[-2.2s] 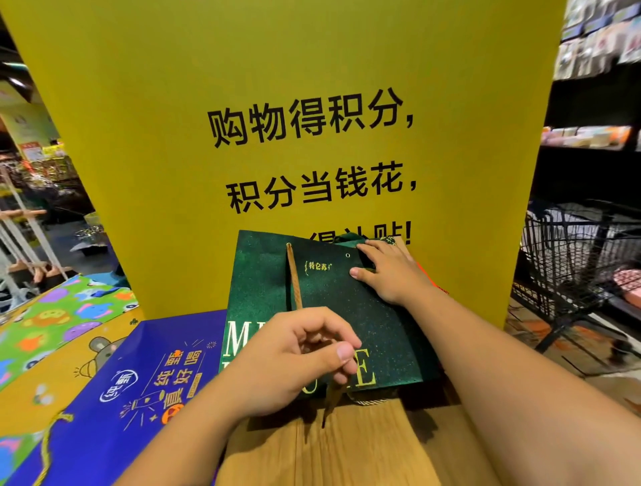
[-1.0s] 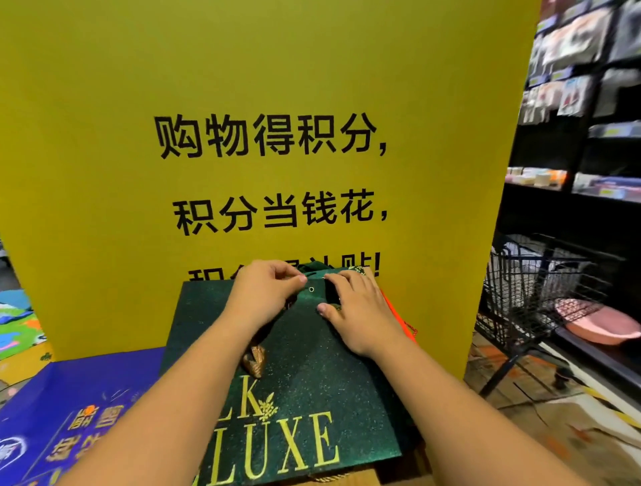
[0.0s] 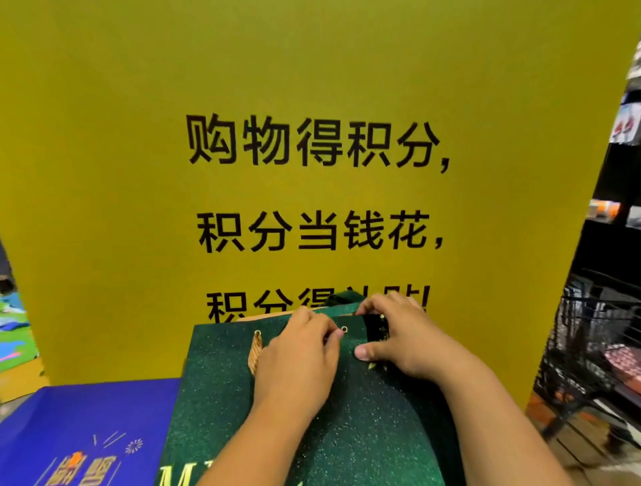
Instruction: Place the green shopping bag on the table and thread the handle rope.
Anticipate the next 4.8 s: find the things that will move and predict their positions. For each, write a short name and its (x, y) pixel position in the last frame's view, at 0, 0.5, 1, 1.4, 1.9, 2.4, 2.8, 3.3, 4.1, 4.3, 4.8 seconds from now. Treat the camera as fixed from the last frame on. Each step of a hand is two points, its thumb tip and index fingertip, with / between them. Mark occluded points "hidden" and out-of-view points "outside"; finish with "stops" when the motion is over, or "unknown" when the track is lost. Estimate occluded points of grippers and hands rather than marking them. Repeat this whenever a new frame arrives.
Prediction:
green Milk Deluxe shopping bag: (316, 421) (324, 428) (327, 422) (321, 425) (323, 428) (323, 426) (334, 425) (335, 426) (330, 420) (334, 420) (337, 407)
bronze ribbon handle: (255, 356) (253, 350) (260, 353) (259, 359) (258, 358) (379, 304) (449, 287) (380, 317) (368, 331) (301, 276) (353, 404)
left hand: (343, 325)/(335, 329) (345, 339)/(330, 334) (362, 346)/(346, 338) (356, 356)/(343, 350) (355, 350)/(339, 348) (352, 340)/(343, 318) (355, 331)/(344, 305) (333, 330)/(340, 329) (363, 330)/(356, 346) (268, 269)/(276, 317) (312, 387)/(321, 328)
right hand: (349, 352)/(356, 313) (363, 330)/(369, 335) (362, 325)/(363, 325) (362, 339)/(348, 328) (356, 335)/(355, 340) (403, 278)/(394, 280) (557, 248)/(553, 242) (393, 323)/(398, 265) (384, 337)/(405, 321) (386, 333)/(406, 317) (402, 324)/(427, 307)

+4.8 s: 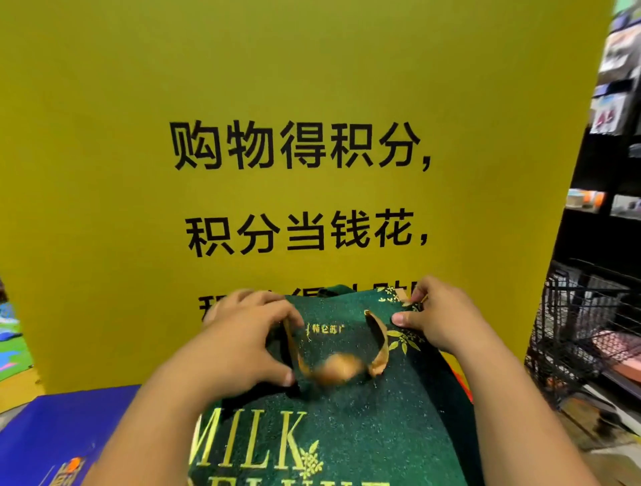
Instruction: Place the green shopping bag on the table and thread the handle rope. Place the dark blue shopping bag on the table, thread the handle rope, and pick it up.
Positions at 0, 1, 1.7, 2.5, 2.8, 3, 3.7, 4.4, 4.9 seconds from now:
green Milk Deluxe shopping bag: (325, 401) (332, 394) (342, 385) (339, 401) (342, 400) (342, 400) (325, 315) stops
dark blue shopping bag: (60, 441) (60, 441) (60, 441) (60, 441) (60, 441) (60, 441) outside outside outside
left hand: (301, 383)/(310, 326) (254, 365)/(225, 310) (290, 341)/(280, 295) (325, 379)/(291, 319) (326, 380)/(292, 320) (314, 379)/(291, 322) outside outside unknown
right hand: (389, 319)/(413, 301) (389, 378)/(421, 307) (378, 335)/(385, 291) (362, 355)/(376, 308) (360, 358)/(376, 310) (360, 354)/(377, 303) (92, 485)/(109, 451) outside outside/(7, 306)

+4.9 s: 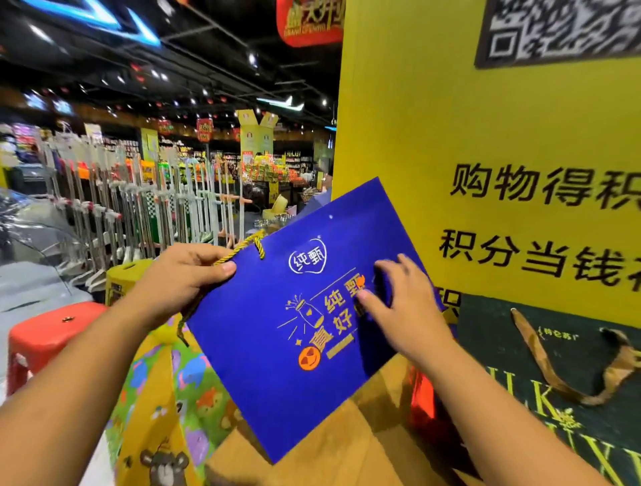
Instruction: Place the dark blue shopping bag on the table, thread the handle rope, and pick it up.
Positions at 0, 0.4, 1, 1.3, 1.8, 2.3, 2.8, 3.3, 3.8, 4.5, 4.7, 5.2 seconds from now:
dark blue shopping bag: (316, 316) (430, 336) (554, 453) (544, 457) (519, 429) (508, 428) (511, 426) (501, 422) (513, 426) (516, 432) (513, 432) (522, 416)
gold twisted handle rope: (238, 248) (328, 239) (473, 322) (458, 337) (460, 324) (458, 298) (455, 271) (441, 354) (498, 380) (481, 423) (481, 425) hidden
left hand: (234, 266)/(251, 266) (335, 249)/(344, 258) (411, 254)/(420, 261) (420, 296)/(406, 294) (493, 340)/(463, 329) (455, 274)/(463, 291) (445, 203)/(459, 218) (454, 264)/(472, 282) (554, 350)/(558, 347) (551, 352)/(546, 354) (553, 357)/(537, 355) (564, 363)/(540, 358)
right hand: (363, 286)/(382, 257) (514, 230)/(538, 235) outside (574, 372)/(619, 352) (550, 354)/(590, 340) (555, 357)/(583, 343) (553, 359)/(581, 346) (567, 361)/(578, 350) (590, 363)/(592, 344) (591, 368)/(594, 346) (589, 372)/(594, 351) (580, 343)/(596, 354)

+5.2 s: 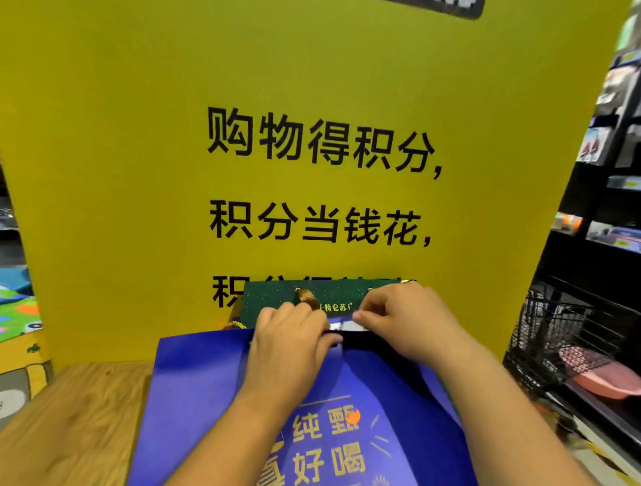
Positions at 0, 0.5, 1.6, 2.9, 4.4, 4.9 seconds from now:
dark blue shopping bag: (306, 421) (301, 425) (314, 404) (312, 402) (345, 240) (332, 317)
gold twisted handle rope: hidden hidden (385, 281) (329, 319) (274, 64) (274, 64)
left hand: (342, 336)/(322, 338) (347, 342)/(324, 346) (329, 325)/(332, 324) (346, 349)/(325, 332) (414, 230)/(314, 176) (555, 179)/(434, 150)
right hand: (353, 311)/(365, 318) (342, 335)/(335, 336) (414, 242)/(407, 242) (373, 314)/(414, 302) (432, 231)/(422, 210) (328, 238)/(310, 198)

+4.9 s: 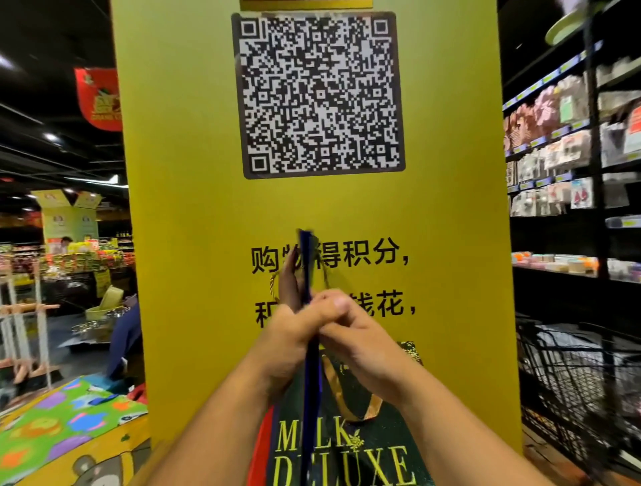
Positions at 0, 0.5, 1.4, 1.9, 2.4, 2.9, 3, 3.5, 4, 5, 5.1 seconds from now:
dark blue shopping bag: (311, 356) (317, 360) (368, 445) (374, 438) (382, 433) (370, 439) stops
gold twisted handle rope: hidden (397, 293) (419, 396) (358, 315) (351, 328) (335, 393) (336, 395) (367, 413) (357, 405) (358, 413) (361, 410)
left hand: (342, 308)/(342, 286) (212, 301)/(236, 299) (355, 428)/(325, 382) (356, 431)/(327, 384) (339, 397)/(322, 386) (333, 387)/(310, 363) (334, 388)/(312, 364) (334, 386)/(315, 361) (332, 383)/(315, 360) (313, 371)/(313, 361) (313, 371)/(312, 361)
right hand: (312, 324)/(301, 309) (376, 299)/(384, 276) (387, 343)/(381, 341) (360, 282)/(339, 274) (344, 290)/(333, 295) (327, 363)/(321, 364) (330, 358)/(322, 359) (333, 372)/(325, 369) (329, 373)/(328, 372) (322, 374)/(325, 375) (321, 374)/(324, 374)

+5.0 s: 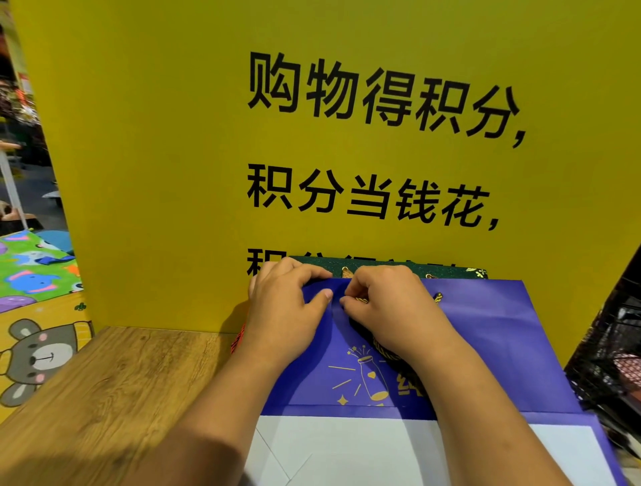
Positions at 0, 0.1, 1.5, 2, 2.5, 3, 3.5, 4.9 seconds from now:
dark blue shopping bag: (406, 396) (405, 395) (412, 394) (416, 399) (414, 398) (411, 398) (410, 400) (384, 370)
gold twisted handle rope: (383, 349) (388, 346) (399, 358) (374, 273) (380, 291) (354, 303) (416, 271) (402, 296)
left hand: (329, 284)/(330, 270) (329, 284)/(329, 270) (335, 312)/(321, 315) (350, 297)/(320, 302) (344, 294)/(323, 285) (336, 291)/(320, 275) (339, 289)/(321, 276) (374, 352)/(341, 285)
right hand: (344, 292)/(346, 293) (343, 291)/(346, 292) (351, 297)/(347, 293) (443, 220)/(446, 223) (432, 221)/(437, 224) (348, 316)/(365, 323) (425, 248)/(482, 263) (406, 333)/(425, 288)

